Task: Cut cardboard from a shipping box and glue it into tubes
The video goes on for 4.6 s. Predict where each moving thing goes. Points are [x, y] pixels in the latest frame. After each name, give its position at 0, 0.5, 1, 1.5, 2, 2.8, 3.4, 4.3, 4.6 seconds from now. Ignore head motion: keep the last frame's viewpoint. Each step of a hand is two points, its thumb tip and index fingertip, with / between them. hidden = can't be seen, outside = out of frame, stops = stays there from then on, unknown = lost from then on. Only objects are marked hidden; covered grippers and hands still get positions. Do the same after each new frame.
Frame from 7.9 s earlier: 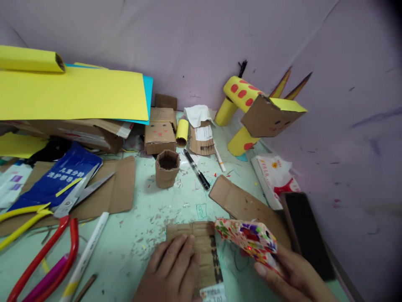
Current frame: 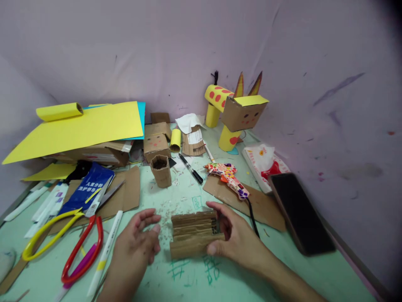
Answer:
brown cardboard piece with shipping label: [196, 234] [197, 242] [194, 246] [192, 247] [192, 248] [202, 248] [202, 250] [194, 254] [194, 253]
left hand: [160, 223]/[152, 214] [182, 253]/[192, 244] [188, 248]/[192, 238] [182, 246]/[192, 236] [182, 245]/[191, 236] [172, 236]/[177, 224] [176, 236]/[179, 232] [177, 238]/[179, 239] [177, 239]/[179, 241]
right hand: [201, 252]/[204, 203] [202, 258]/[205, 223] [204, 262]/[205, 227] [207, 259]/[205, 227] [207, 258]/[205, 228] [204, 254]/[205, 228] [205, 250]/[204, 221] [196, 237]/[192, 234] [195, 237]/[191, 227]

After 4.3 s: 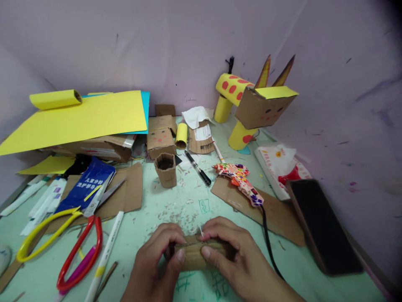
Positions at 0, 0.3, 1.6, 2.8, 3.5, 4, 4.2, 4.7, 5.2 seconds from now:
floral patterned hot glue gun: [239, 180] [239, 180] [239, 180] [239, 180] [239, 180] [236, 179] [235, 180] [252, 202] [257, 236]
left hand: [184, 250]/[186, 251] [184, 250]/[186, 253] [182, 257]/[188, 251] [187, 259]/[194, 245] [186, 261]/[197, 249] [187, 256]/[195, 245] [187, 256]/[195, 244] [186, 255]/[194, 244] [186, 256]/[189, 231]
right hand: [204, 250]/[200, 246] [203, 248]/[198, 237] [211, 268]/[206, 246] [211, 261]/[202, 244] [213, 262]/[206, 248] [242, 195]/[249, 193] [234, 192]/[240, 193] [263, 224]/[252, 220] [256, 262]/[250, 251]

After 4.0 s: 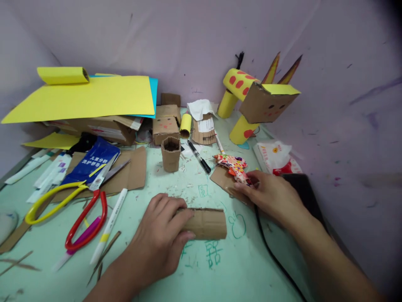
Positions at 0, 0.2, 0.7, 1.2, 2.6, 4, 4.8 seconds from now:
floral patterned hot glue gun: [234, 168] [233, 169] [249, 184] [250, 211] [227, 211] [219, 212] [227, 208]
brown cardboard piece with shipping label: [199, 224] [198, 224] [199, 224] [198, 224] [194, 228] stops
left hand: [186, 227]/[194, 218] [186, 228]/[194, 217] [185, 227]/[194, 218] [186, 228]/[190, 205] [185, 232]/[192, 208] [187, 231]/[180, 191] [187, 231]/[182, 192]
right hand: [239, 182]/[245, 181] [231, 179]/[236, 180] [257, 200]/[247, 200] [248, 232]/[242, 225] [233, 229]/[218, 208] [225, 231]/[211, 212] [229, 227]/[217, 210]

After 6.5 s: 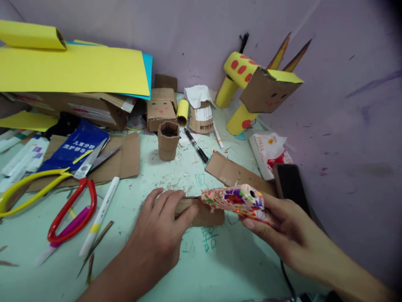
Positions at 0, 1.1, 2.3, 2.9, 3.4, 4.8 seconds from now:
floral patterned hot glue gun: [237, 200] [238, 199] [245, 177] [221, 156] [223, 160] [223, 160]
left hand: [174, 223]/[195, 207] [174, 222]/[193, 211] [174, 222]/[192, 213] [173, 223]/[194, 211] [181, 217]/[184, 192] [182, 210]/[174, 220]
right hand: [241, 219]/[230, 200] [237, 217]/[222, 197] [239, 192]/[240, 185] [228, 165]/[231, 156] [203, 225]/[206, 197] [205, 221]/[203, 202]

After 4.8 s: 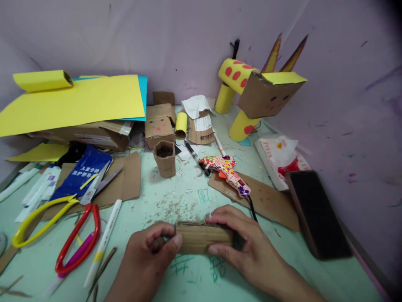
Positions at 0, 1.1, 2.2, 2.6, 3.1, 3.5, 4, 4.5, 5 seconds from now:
brown cardboard piece with shipping label: [201, 238] [193, 299] outside outside outside outside outside [193, 236] [192, 218]
left hand: [183, 235]/[177, 245] [190, 250]/[175, 270] [189, 253]/[174, 263] [186, 254]/[177, 263] [192, 253]/[174, 265] [196, 252]/[176, 266] [199, 255]/[189, 276] [175, 223]/[175, 227] [168, 225]/[165, 220]
right hand: [209, 247]/[206, 225] [194, 251]/[200, 255] [192, 253]/[208, 256] [192, 258]/[210, 258] [195, 254]/[209, 258] [197, 254]/[209, 258] [197, 250]/[203, 254] [210, 227]/[204, 211] [203, 231]/[205, 200]

